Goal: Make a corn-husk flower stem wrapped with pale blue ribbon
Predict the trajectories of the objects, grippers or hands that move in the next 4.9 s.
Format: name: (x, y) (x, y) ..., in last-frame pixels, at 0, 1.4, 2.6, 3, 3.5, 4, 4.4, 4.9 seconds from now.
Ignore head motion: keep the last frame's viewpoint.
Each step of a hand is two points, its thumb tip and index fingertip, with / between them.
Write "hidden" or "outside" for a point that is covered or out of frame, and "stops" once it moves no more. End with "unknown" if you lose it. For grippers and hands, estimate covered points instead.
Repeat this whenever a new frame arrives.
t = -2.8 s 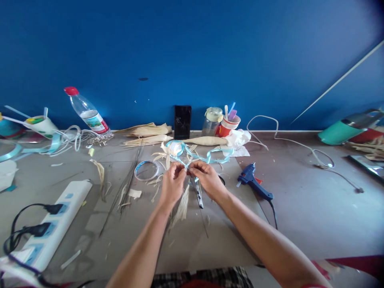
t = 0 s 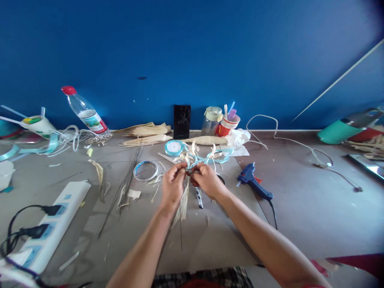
left hand: (186, 169)/(187, 166) (190, 170)/(185, 166) (189, 168)/(186, 164) (191, 169)/(188, 166) (191, 169)/(186, 166) (194, 171)/(191, 170) (188, 169)/(183, 168) (187, 168)/(184, 167)
right hand: (193, 176)/(191, 174) (189, 170)/(193, 175) (193, 170)/(196, 175) (194, 168)/(195, 173) (193, 167)/(195, 172) (189, 168)/(194, 171) stops

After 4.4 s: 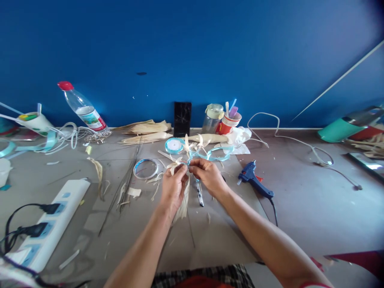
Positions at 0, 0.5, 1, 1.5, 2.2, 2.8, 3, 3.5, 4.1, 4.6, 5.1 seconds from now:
right hand: (189, 168)/(189, 166) (189, 168)/(190, 173) (190, 172)/(187, 170) (188, 168)/(184, 165) (190, 165)/(193, 165) (190, 164)/(190, 168) (189, 166)/(185, 167) (188, 171)/(180, 163) (188, 165)/(187, 164) stops

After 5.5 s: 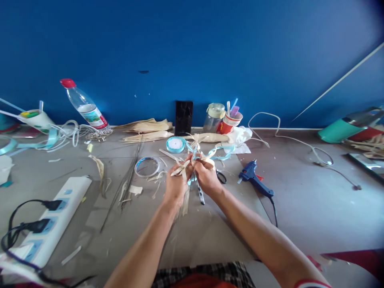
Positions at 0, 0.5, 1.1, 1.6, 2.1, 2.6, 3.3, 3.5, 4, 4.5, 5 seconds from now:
corn-husk flower stem: (191, 162) (189, 162) (184, 162) (176, 159) (187, 161) stops
dark blue hot glue gun: (253, 177) (253, 177) (253, 177) (253, 177) (252, 174) (290, 170) (213, 180) stops
left hand: (195, 166)/(193, 161) (192, 164)/(189, 162) (187, 162)/(184, 163) (180, 161)/(176, 162) (191, 163)/(186, 165) (192, 164)/(186, 166) (188, 162)/(184, 163) stops
right hand: (191, 162)/(188, 161) (191, 163)/(190, 161) (191, 166)/(191, 153) (259, 148)/(251, 148) (252, 184)/(255, 176) (278, 180)/(266, 168) (212, 194)/(208, 182) (211, 192)/(208, 186) (209, 191)/(211, 190) stops

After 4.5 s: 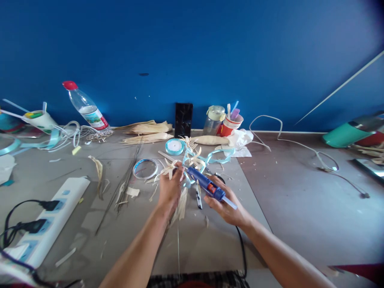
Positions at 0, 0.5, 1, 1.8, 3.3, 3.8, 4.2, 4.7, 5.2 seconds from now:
right hand: (206, 196)/(208, 195) (206, 195)/(208, 194) (207, 195)/(207, 190) (207, 194)/(205, 188) (206, 196)/(204, 188) (207, 196)/(205, 189) stops

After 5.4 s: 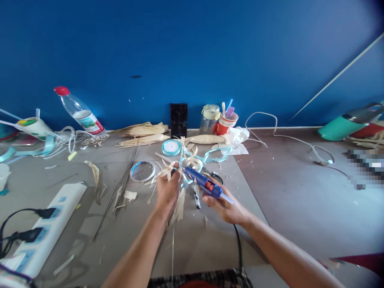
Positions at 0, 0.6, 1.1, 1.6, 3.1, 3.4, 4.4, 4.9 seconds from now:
corn-husk flower stem: (180, 163) (179, 163) (179, 164) (179, 164) (188, 171) stops
dark blue hot glue gun: (205, 182) (208, 184) (202, 183) (203, 184) (248, 182) stops
left hand: (183, 171)/(180, 168) (182, 169)/(180, 170) (181, 171)/(179, 169) (181, 171)/(179, 170) (191, 175)/(187, 174) (190, 174)/(187, 172) (193, 176)/(189, 176) (190, 178)/(190, 175)
right hand: (203, 197)/(203, 190) (208, 201)/(204, 189) (202, 199)/(200, 187) (204, 200)/(202, 189) (196, 175)/(190, 173) (190, 169)/(185, 167) (191, 170)/(190, 170) (195, 165)/(190, 169)

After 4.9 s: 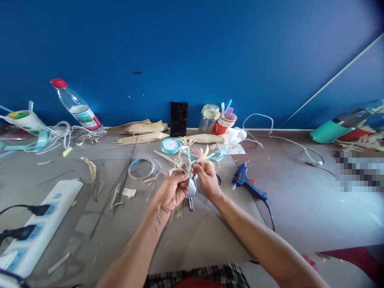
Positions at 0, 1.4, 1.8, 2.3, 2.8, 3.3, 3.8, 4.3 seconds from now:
left hand: (190, 175)/(191, 172) (195, 174)/(190, 174) (198, 176)/(194, 173) (195, 173)/(191, 172) (193, 174)/(190, 172) (196, 174)/(190, 173) (197, 173)/(191, 173) (194, 171)/(192, 170)
right hand: (195, 163)/(190, 167) (194, 171)/(192, 172) (191, 172)/(191, 172) (196, 171)/(190, 166) (194, 169)/(193, 164) stops

